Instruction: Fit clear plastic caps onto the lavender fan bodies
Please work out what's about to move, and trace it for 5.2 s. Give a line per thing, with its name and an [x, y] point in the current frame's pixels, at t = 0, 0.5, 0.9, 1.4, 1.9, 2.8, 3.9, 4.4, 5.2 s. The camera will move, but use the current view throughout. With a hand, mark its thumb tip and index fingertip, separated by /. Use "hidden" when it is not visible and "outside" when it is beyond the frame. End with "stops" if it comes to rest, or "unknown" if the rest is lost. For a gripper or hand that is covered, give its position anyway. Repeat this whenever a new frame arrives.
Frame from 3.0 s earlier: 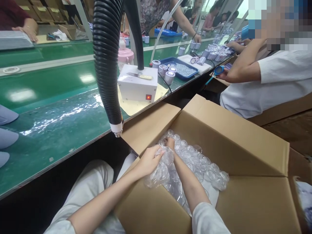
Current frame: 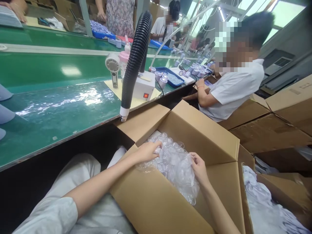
bunch of clear plastic wrappers: [176, 169] [176, 174] [172, 172] [168, 164] [156, 163] [155, 157] [154, 157] [166, 155] [166, 154]
left hand: [160, 157]/[161, 150] [167, 149]/[165, 150] [161, 151]/[157, 150] [156, 145]/[155, 146] [162, 157]/[160, 154] [155, 152]/[158, 139] [151, 148]/[155, 145] [174, 147]/[172, 144] [170, 145]/[169, 142]
right hand: [185, 157]/[184, 158] [174, 156]/[174, 162] [173, 159]/[175, 161] [179, 157]/[178, 153] [164, 146]/[164, 146] [159, 139]/[160, 141] unknown

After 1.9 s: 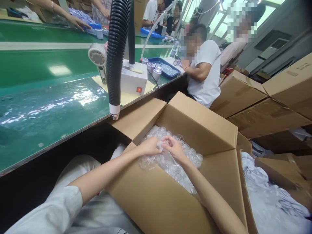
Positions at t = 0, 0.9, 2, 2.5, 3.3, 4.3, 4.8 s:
bunch of clear plastic wrappers: [156, 158] [154, 152] [154, 152] [166, 149] [166, 148] [173, 154] [165, 148]
left hand: [161, 152]/[159, 149] [155, 147]/[157, 134] [150, 143]/[154, 140] [173, 141]/[171, 137] [169, 138]/[168, 136] [171, 146]/[171, 143] [165, 143]/[165, 139]
right hand: [163, 141]/[163, 140] [158, 134]/[159, 135] unknown

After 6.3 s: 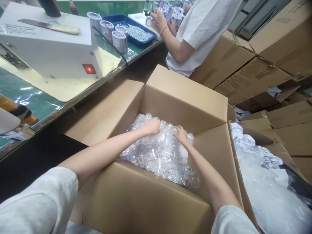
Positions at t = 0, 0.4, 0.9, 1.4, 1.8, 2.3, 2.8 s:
left hand: [162, 132]/[159, 130] [154, 136]/[154, 134] [161, 136]/[159, 136] [156, 134]/[155, 133] [156, 136]/[163, 127] [158, 138]/[159, 139] [154, 138]/[156, 136]
right hand: [172, 130]/[172, 128] [173, 129]/[174, 128] [169, 131]/[168, 128] [179, 134]/[180, 133] [175, 130]/[175, 131] [184, 133]/[185, 131] [185, 136]/[186, 136]

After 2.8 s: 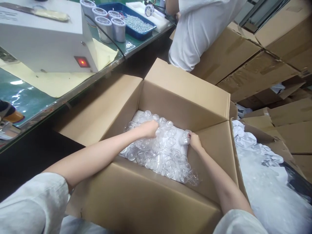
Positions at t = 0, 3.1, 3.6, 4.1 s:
bunch of clear plastic wrappers: [161, 138] [155, 139] [155, 138] [151, 139]
right hand: [185, 133]/[185, 133] [169, 141]/[172, 141] [169, 136]/[171, 135] [159, 123]/[159, 121]

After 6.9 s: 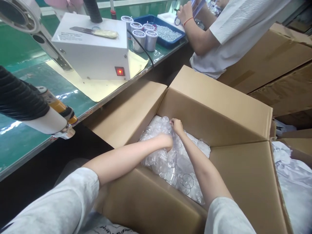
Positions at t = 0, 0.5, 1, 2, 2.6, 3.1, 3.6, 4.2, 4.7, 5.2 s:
bunch of clear plastic wrappers: hidden hidden [175, 143] outside outside outside outside hidden hidden hidden
right hand: [168, 122]/[169, 121] [160, 118]/[162, 117] [181, 123]/[179, 121] [206, 152]/[198, 146] [299, 232]/[308, 227] unknown

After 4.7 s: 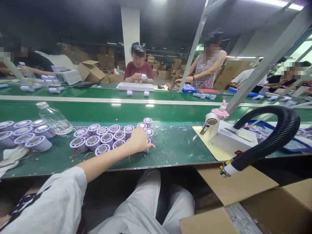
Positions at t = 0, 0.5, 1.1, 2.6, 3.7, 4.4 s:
lavender fan body: [145, 143] [159, 160] [182, 196] [190, 206] [191, 205] [193, 206]
clear plastic cap: hidden outside [196, 205] [197, 210] stops
left hand: [154, 143]/[143, 141] [165, 166]/[160, 162] [189, 199]/[189, 193] [185, 230]/[199, 192] [189, 222]/[196, 193] [185, 220]/[197, 187]

